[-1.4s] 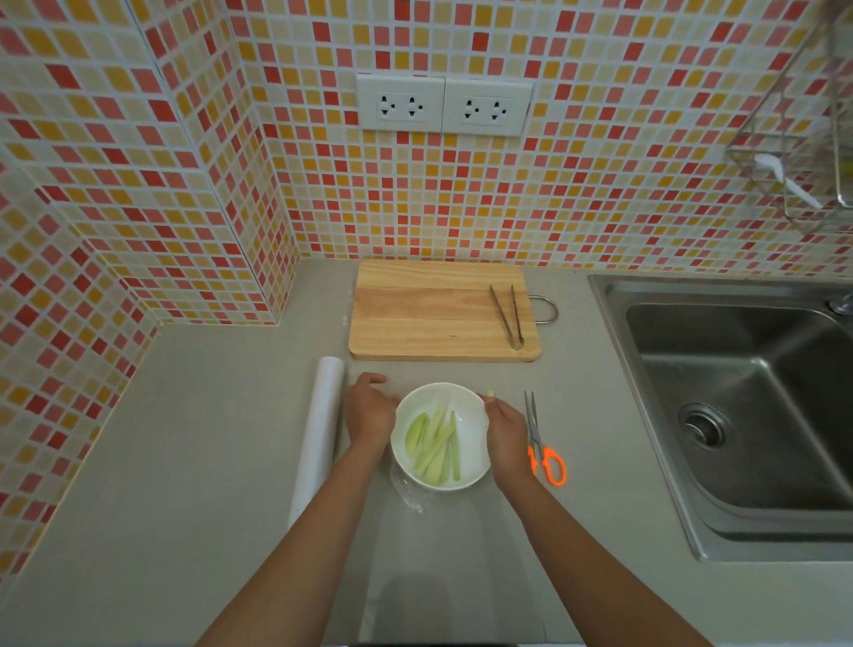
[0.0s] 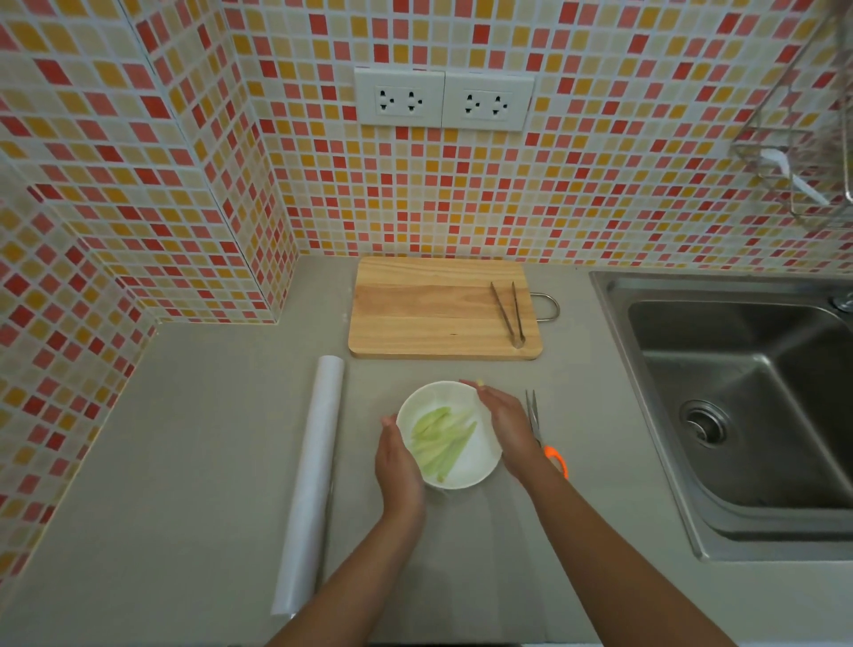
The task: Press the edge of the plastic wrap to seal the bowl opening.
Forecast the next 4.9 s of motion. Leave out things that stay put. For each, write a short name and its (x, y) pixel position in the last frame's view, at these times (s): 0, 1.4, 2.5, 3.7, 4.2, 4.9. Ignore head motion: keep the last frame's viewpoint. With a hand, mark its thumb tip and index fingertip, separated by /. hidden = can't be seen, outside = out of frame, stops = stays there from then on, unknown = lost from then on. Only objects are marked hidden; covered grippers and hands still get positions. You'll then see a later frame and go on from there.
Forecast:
left hand: (385, 416)/(412, 417) (393, 387)/(423, 384) (398, 399)/(418, 386) (366, 410)/(391, 393) (391, 382)/(431, 386) (390, 413)/(404, 395)
right hand: (476, 389)/(457, 384) (495, 397)/(482, 409) (494, 394)/(471, 389) (488, 370)/(470, 377) (496, 398)/(467, 408) (490, 395)/(470, 388)

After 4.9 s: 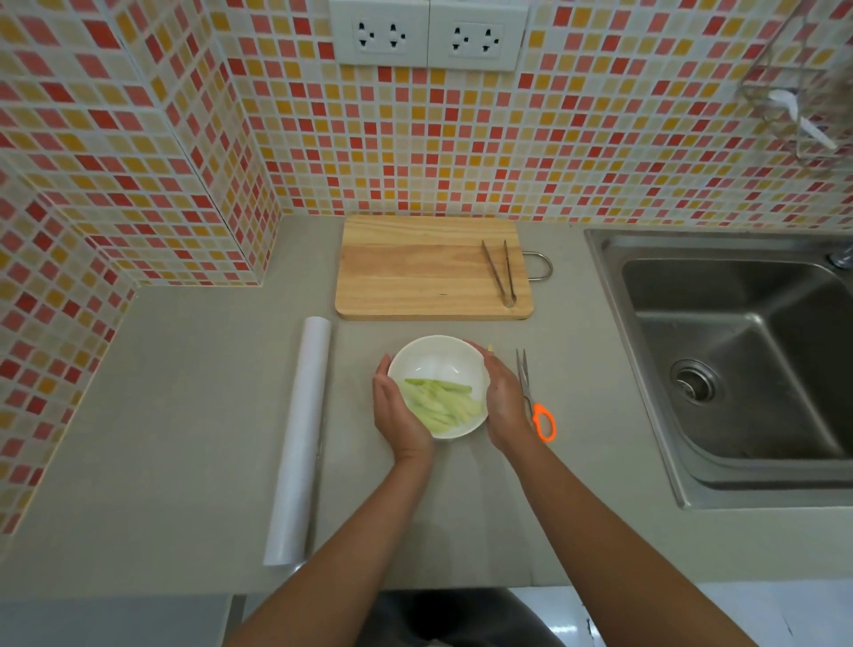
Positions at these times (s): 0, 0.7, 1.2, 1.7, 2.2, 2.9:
left hand: (378, 372)/(392, 355) (372, 369)/(393, 350) (378, 341)/(417, 333) (379, 364)/(416, 352) (378, 362)/(405, 351) (387, 352)/(408, 343)
right hand: (480, 354)/(459, 347) (473, 342)/(458, 332) (497, 360)/(482, 341) (491, 361)/(474, 348) (495, 372)/(479, 356) (489, 361)/(476, 343)

